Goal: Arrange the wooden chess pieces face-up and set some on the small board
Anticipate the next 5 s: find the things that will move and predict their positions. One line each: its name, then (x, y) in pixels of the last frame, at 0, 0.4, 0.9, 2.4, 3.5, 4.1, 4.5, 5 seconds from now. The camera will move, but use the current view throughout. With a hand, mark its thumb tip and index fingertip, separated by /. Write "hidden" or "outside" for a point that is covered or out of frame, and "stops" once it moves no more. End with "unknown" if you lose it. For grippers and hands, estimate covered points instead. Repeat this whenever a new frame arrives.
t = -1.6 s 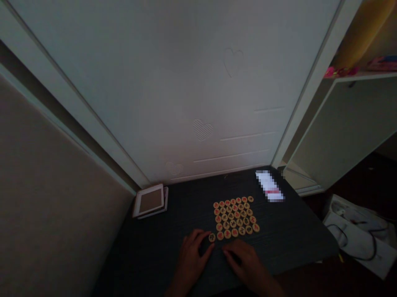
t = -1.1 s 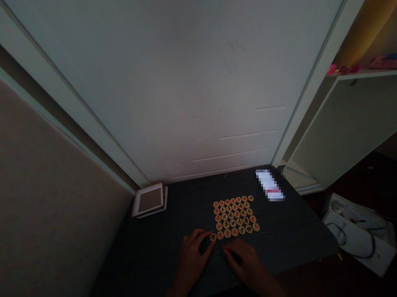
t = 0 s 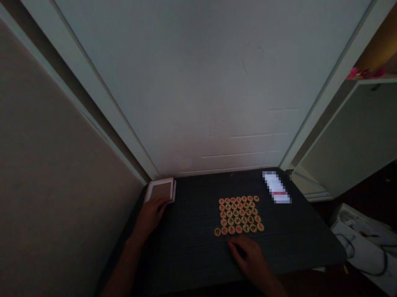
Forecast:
white box lid with brown centre: (160, 191) (162, 191) (205, 205) (223, 205) (219, 181) stops
white tray with folded red-grid board sheet: (163, 193) (163, 193) (163, 193) (163, 193) (165, 193) (165, 196) (203, 207) (217, 240)
left hand: (170, 204)/(172, 200) (168, 202)/(169, 199) (205, 236)/(217, 232) (198, 219)/(197, 205) (178, 207)/(175, 199) (176, 208)/(180, 205) (205, 236)/(215, 231) (209, 232)/(207, 223)
right hand: (232, 246)/(227, 245) (232, 245)/(228, 244) (235, 230)/(233, 215) (243, 200)/(241, 190) (219, 186)/(225, 177) (221, 187)/(222, 181) (213, 206)/(213, 194) (226, 230)/(224, 210)

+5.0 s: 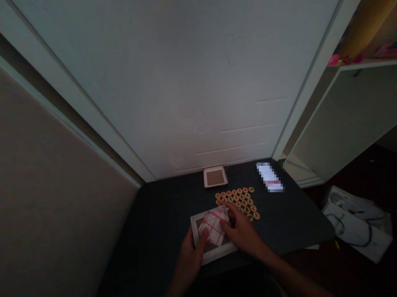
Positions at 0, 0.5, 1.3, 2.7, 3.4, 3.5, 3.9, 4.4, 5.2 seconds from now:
white tray with folded red-grid board sheet: (213, 233) (219, 237) (221, 239) (225, 236) (227, 236) (227, 235) (226, 235) (191, 224) (192, 236)
left hand: (205, 226)/(204, 219) (215, 236)/(211, 222) (215, 235)/(214, 226) (221, 242)/(218, 231) (225, 247)/(221, 230) (225, 247)/(220, 230) (218, 242)/(216, 229) (183, 227)/(175, 219) (192, 250)/(183, 218)
right hand: (222, 222)/(219, 204) (224, 224)/(221, 206) (226, 223)/(222, 207) (230, 221)/(227, 208) (232, 218)/(229, 208) (232, 219)/(230, 207) (232, 219)/(230, 205) (246, 214)/(244, 212) (251, 226)/(248, 225)

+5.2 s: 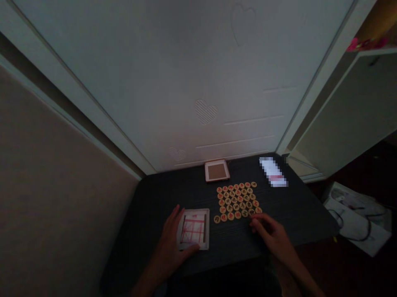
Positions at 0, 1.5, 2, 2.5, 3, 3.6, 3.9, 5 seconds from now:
white tray with folded red-grid board sheet: (194, 229) (202, 227) (203, 227) (205, 231) (208, 235) stops
round wooden chess piece: (217, 219) (269, 201) (269, 205) (258, 204) (209, 222) hidden hidden (194, 223)
left hand: (193, 243)/(184, 212) (206, 245)/(193, 211) (199, 247)/(188, 211) (197, 253)/(188, 216) (198, 261)/(190, 219) (199, 258)/(190, 220) (198, 259)/(190, 220) (196, 227)/(198, 221)
right hand: (254, 222)/(251, 220) (270, 208)/(269, 199) (270, 211)/(269, 204) (264, 213)/(260, 202) (213, 228)/(209, 222) (193, 229)/(194, 227) (198, 228)/(196, 226) (225, 252)/(221, 245)

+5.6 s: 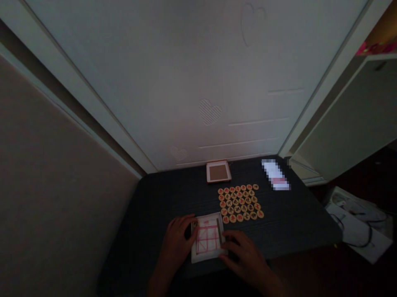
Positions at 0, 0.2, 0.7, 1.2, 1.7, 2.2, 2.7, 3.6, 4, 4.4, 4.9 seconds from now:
left hand: (196, 227)/(198, 222) (196, 227)/(198, 221) (196, 226)/(197, 220) (196, 226)/(197, 221) (195, 228)/(195, 218) (195, 227)/(196, 221) (195, 229)/(195, 219) (201, 258)/(190, 219) stops
right hand: (224, 257)/(222, 249) (225, 256)/(222, 249) (225, 256)/(222, 249) (226, 256)/(222, 249) (225, 255)/(222, 249) (225, 256)/(222, 249) (225, 255)/(222, 249) (225, 255)/(222, 248) (239, 244)/(234, 231) (250, 233)/(245, 221) (251, 236)/(245, 224)

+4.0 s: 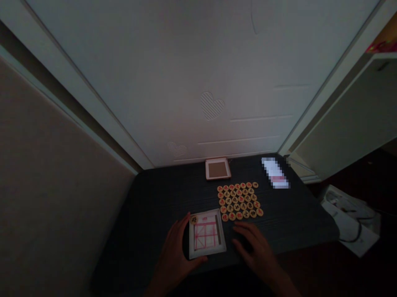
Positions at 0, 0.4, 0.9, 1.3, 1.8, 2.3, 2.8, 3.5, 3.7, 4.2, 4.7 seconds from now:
round wooden chess piece: (246, 214) (246, 214) (247, 217) (248, 221) (248, 224) (244, 231) (217, 227) stops
left hand: (199, 255)/(189, 217) (200, 254)/(190, 217) (200, 253)/(191, 217) (199, 253)/(191, 217) (199, 254)/(192, 218) (197, 250)/(189, 217) (216, 232)/(215, 226) (218, 228)/(221, 225) (219, 229)/(221, 225) (219, 229)/(222, 226) (222, 231)/(222, 228)
right hand: (238, 242)/(234, 230) (249, 231)/(244, 219) (250, 234)/(245, 222) (255, 235)/(249, 223) (253, 235)/(248, 224) (247, 237)/(242, 228) (221, 238)/(215, 229) (220, 235)/(217, 224) (222, 233)/(218, 223) (223, 230)/(218, 224) (224, 227)/(220, 225)

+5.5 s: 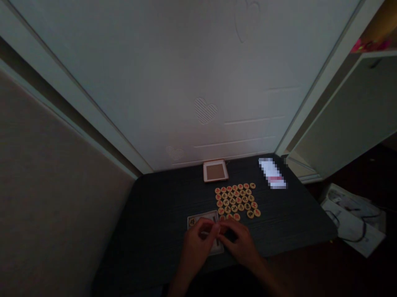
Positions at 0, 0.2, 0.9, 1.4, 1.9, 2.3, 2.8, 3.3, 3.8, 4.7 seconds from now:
round wooden chess piece: (218, 227) (218, 228) (217, 226) (215, 227) (217, 229) (219, 225) (198, 231) (192, 231) stops
left hand: (219, 225)/(218, 228) (219, 226)/(217, 230) (219, 227)/(218, 225) (219, 229)/(218, 232) (214, 231)/(218, 224) (190, 233)/(190, 224) (189, 236)/(190, 222) (189, 236)/(190, 222) (189, 236)/(190, 221) (187, 232)/(187, 221)
right hand: (218, 236)/(216, 227) (217, 237)/(216, 228) (220, 234)/(217, 223) (219, 237)/(215, 225) (219, 235)/(216, 228) (221, 229)/(220, 226) (200, 232)/(197, 229) (196, 231)/(193, 232) (196, 231)/(193, 233) (230, 229)/(227, 227)

